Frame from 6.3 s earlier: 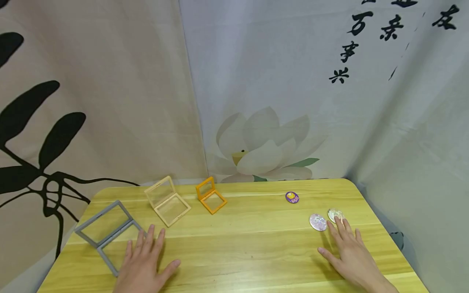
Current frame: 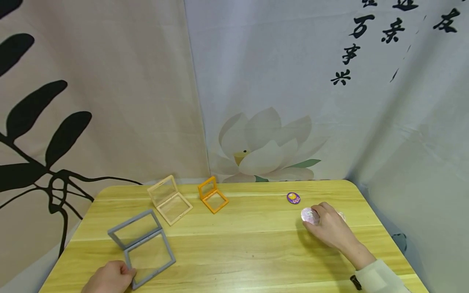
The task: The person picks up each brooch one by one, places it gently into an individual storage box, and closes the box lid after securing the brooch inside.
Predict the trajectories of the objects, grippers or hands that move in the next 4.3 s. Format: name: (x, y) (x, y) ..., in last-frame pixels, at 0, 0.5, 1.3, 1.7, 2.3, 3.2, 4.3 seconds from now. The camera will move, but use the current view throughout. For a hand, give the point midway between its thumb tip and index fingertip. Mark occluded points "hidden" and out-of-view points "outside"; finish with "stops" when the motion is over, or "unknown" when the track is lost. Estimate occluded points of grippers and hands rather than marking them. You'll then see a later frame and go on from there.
gray hinged storage box: hidden (150, 246) (163, 246) (171, 245) (183, 244) (203, 243) (215, 243)
round lavender brooch: (310, 216) (308, 217) (301, 216) (296, 217) (291, 219) (278, 225) (256, 231)
right hand: (304, 215) (302, 216) (294, 216) (289, 217) (284, 220) (272, 225) (250, 231)

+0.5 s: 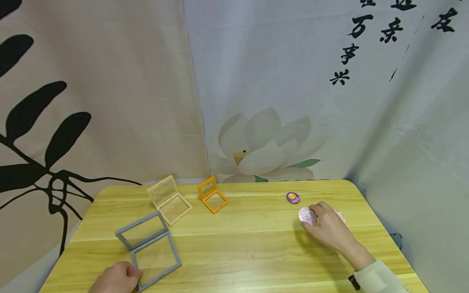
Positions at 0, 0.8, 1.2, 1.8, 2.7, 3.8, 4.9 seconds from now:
gray hinged storage box: (150, 246) (163, 247) (171, 245) (183, 244) (203, 243) (215, 243) (226, 242)
round lavender brooch: (308, 216) (300, 216) (296, 216) (290, 219) (278, 225) (255, 230) (236, 244)
left hand: (135, 276) (147, 274) (154, 272) (166, 268) (182, 265) (193, 263) (205, 260)
right hand: (301, 215) (294, 216) (289, 217) (284, 219) (271, 225) (249, 231) (230, 245)

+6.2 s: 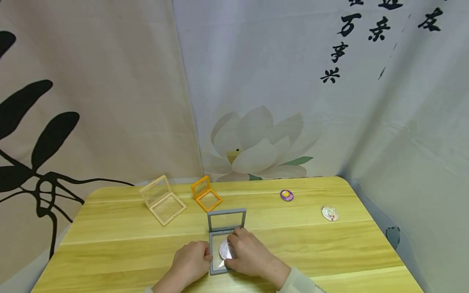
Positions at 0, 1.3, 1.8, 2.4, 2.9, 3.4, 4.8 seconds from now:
gray hinged storage box: (226, 239) (228, 239) (228, 239) (228, 243) (229, 249) stops
right hand: (223, 250) (234, 215) (238, 212) (239, 220) (241, 231) (242, 247) (243, 266)

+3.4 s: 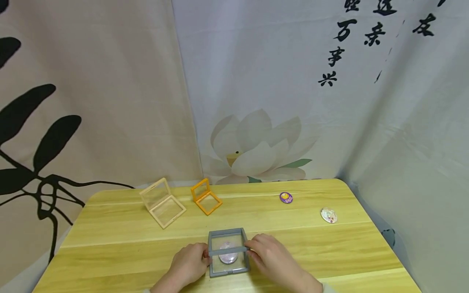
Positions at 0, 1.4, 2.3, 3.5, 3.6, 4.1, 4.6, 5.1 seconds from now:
left hand: (206, 260) (204, 269) (206, 271) (206, 271) (206, 271) (202, 262) (181, 237) (161, 226)
right hand: (242, 249) (242, 268) (245, 267) (245, 271) stops

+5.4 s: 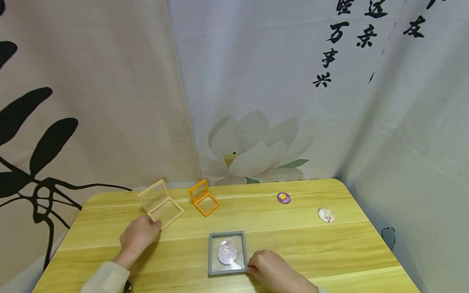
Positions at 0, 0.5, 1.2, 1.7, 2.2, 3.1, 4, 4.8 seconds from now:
beige hinged storage box: (161, 205) (160, 205) (160, 206) (161, 208) (161, 211) (162, 216) (165, 221) (168, 225)
round white patterned brooch: (326, 215) (326, 215) (326, 215) (326, 215) (326, 214) (325, 214) (325, 211) (319, 202)
left hand: (152, 228) (153, 228) (152, 228) (151, 231) (150, 233) (148, 238) (150, 242) (152, 247)
right hand: (243, 272) (242, 272) (258, 237) (286, 214) (304, 208) (316, 211) (319, 210) (312, 201)

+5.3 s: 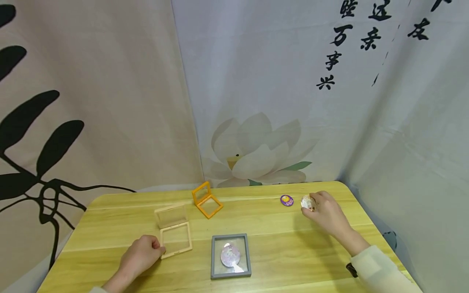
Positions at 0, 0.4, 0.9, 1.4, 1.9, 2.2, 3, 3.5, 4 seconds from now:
beige hinged storage box: (174, 230) (174, 231) (176, 234) (179, 237) (180, 240) (181, 242) (182, 248) stops
round white patterned brooch: (309, 203) (297, 204) (278, 207) (262, 212) (245, 217) (235, 220) (204, 238) (188, 249) (183, 257)
left hand: (157, 252) (157, 253) (158, 256) (161, 260) (162, 262) (163, 263) (163, 269) stops
right hand: (302, 202) (290, 203) (271, 206) (255, 211) (236, 217) (226, 219) (197, 236) (182, 248) (177, 259)

